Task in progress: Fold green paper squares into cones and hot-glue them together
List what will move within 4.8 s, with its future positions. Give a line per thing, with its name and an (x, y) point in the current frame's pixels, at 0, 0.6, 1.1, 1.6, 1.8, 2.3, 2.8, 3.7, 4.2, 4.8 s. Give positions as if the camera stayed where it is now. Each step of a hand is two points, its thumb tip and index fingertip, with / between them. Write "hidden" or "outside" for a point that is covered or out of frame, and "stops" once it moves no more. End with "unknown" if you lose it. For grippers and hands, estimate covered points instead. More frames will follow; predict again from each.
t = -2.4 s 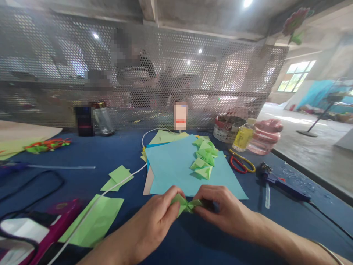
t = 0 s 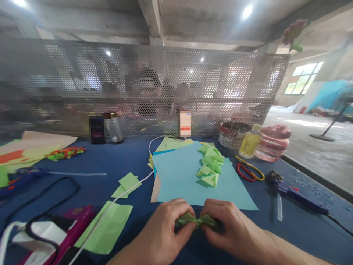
green paper cone assembly: (196, 220) (197, 220) (194, 219) (193, 221) (190, 216) (189, 211) (188, 211) stops
blue hot glue gun: (296, 196) (296, 196) (296, 196) (296, 196) (296, 196) (296, 196) (296, 196) (296, 196) (296, 196) (283, 186)
left hand: (191, 220)/(191, 229) (192, 219)/(189, 232) (193, 223)/(191, 228) (192, 222)/(187, 231) (189, 217)/(183, 224) (188, 214)/(183, 216) (187, 215)/(182, 217) (196, 217)/(192, 210) (196, 205)/(192, 212) (193, 208)/(189, 218)
right hand: (212, 227)/(207, 232) (201, 226)/(203, 232) (208, 225)/(209, 231) (202, 228)/(202, 228) (202, 224)/(197, 207) (205, 215)/(201, 203) (206, 210)/(205, 205) (206, 208)/(203, 207) (207, 214)/(202, 220) (248, 182)/(242, 179)

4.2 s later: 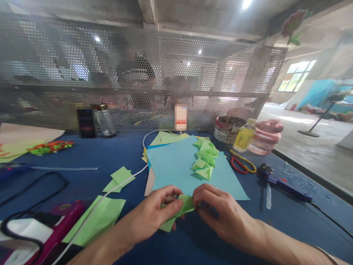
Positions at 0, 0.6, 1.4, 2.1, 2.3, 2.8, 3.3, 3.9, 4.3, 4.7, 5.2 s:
green paper cone assembly: (181, 206) (180, 204) (177, 200) (169, 194) (169, 195) (170, 196) (170, 196) (170, 195) (171, 194) stops
blue hot glue gun: (286, 187) (275, 178) (262, 167) (207, 190) (206, 194) (205, 195) (206, 196) (209, 193) (213, 193) (262, 175) (282, 180)
left hand: (190, 197)/(186, 204) (187, 200)/(183, 210) (182, 199)/(180, 208) (167, 194)/(168, 198) (167, 195)/(168, 199) (166, 195)/(167, 200) (167, 196)/(167, 201) (167, 195)/(166, 199) (167, 193)/(166, 199) (169, 194)/(170, 197) (169, 196)/(169, 199)
right hand: (201, 206)/(196, 211) (242, 174)/(236, 171) (254, 180)/(253, 178) (210, 202)/(211, 201) (208, 204)/(206, 202) (209, 204)/(204, 200) (209, 205)/(206, 203) (212, 201)/(207, 200) (218, 201)/(216, 200) (264, 175)/(266, 175) (281, 180)/(281, 181)

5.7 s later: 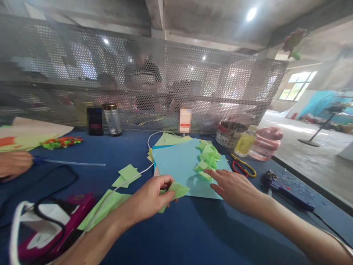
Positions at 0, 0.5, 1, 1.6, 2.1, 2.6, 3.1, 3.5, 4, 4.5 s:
folded green paper cone: (206, 175) (212, 176) (212, 177) (209, 182) (206, 185) (205, 184) (209, 184) (204, 186) (205, 187) (201, 180)
left hand: (176, 193)/(176, 196) (176, 193)/(177, 197) (177, 194)/(178, 198) (179, 196)/(180, 200) (181, 196)/(182, 199) (181, 196)/(179, 200) (182, 198)/(181, 202) stops
right hand: (212, 183)/(204, 171) (210, 178)/(215, 180) (208, 183)/(209, 165) (207, 178)/(200, 182) (210, 195)/(196, 184) (202, 187)/(197, 193) (201, 186)/(203, 197) (201, 182)/(196, 193) (201, 192)/(203, 190) (206, 183)/(197, 179)

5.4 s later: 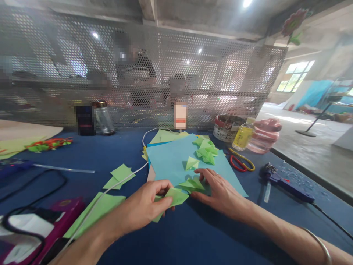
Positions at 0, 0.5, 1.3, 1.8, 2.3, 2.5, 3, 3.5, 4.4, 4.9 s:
folded green paper cone: (193, 185) (196, 175) (201, 178) (202, 185) (207, 178) (203, 185) (197, 177) (191, 189) (187, 197) (187, 198)
left hand: (175, 199)/(175, 204) (175, 200)/(177, 204) (177, 200)/(177, 205) (179, 200)/(176, 206) (179, 201)/(176, 207) (178, 200)/(178, 205) (180, 201)/(178, 207) (182, 204)/(180, 208) (179, 205)/(180, 211) (185, 206)/(181, 211)
right hand: (193, 193)/(194, 174) (196, 180)/(192, 171) (205, 163)/(192, 180) (198, 173)/(196, 186) (205, 167)/(203, 180) (200, 176)/(203, 179) (202, 174)/(204, 181) (194, 189)/(195, 192) (193, 195)/(195, 201) (194, 198)/(194, 202)

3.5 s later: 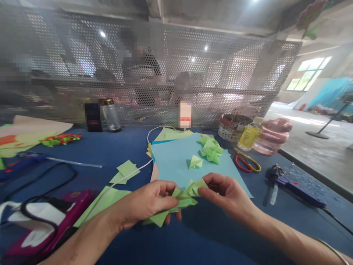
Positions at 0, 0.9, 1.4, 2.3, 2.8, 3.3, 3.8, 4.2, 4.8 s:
folded green paper cone: (195, 188) (191, 195) (191, 196) (191, 198) (191, 200) (194, 201) (198, 205) stops
left hand: (185, 202)/(183, 206) (183, 202)/(184, 209) (189, 204)/(185, 209) (189, 209)/(182, 215) (188, 209)/(183, 215) (184, 207)/(179, 224) (186, 212)/(181, 228) (188, 208)/(183, 213) (183, 207)/(183, 215)
right hand: (198, 188)/(199, 191) (197, 193)/(198, 200) (198, 196)/(198, 201) (196, 199)/(196, 205) (198, 201)/(195, 207) (197, 206)/(197, 209) (194, 214)/(195, 214) (194, 209)/(197, 214) (198, 207)/(188, 202)

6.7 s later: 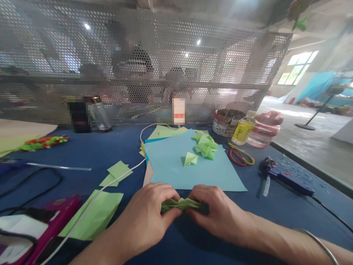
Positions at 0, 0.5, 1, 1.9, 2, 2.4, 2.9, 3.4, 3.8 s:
green paper cone assembly: (176, 204) (179, 206) (176, 214) (174, 197) (175, 196) (179, 194) (182, 194) (181, 188) (182, 188)
blue hot glue gun: (286, 180) (286, 180) (286, 180) (286, 180) (286, 180) (286, 180) (286, 180) (286, 180) (279, 174)
folded green paper cone: (191, 204) (192, 207) (188, 212) hidden hidden hidden hidden hidden hidden
left hand: (178, 208)/(178, 210) (177, 205)/(173, 214) (179, 216)/(170, 219) (174, 203)/(177, 200) (175, 199)/(175, 194) (175, 195)/(173, 197) (173, 193)/(179, 205) (167, 189)/(176, 196) (166, 188)/(174, 197)
right hand: (191, 208)/(192, 215) (188, 209)/(187, 213) (187, 214)/(185, 217) (191, 198)/(185, 200) (191, 197)/(186, 200) (191, 196)/(186, 200) (192, 200)/(186, 200) (228, 166)/(229, 170) (282, 181)/(281, 174)

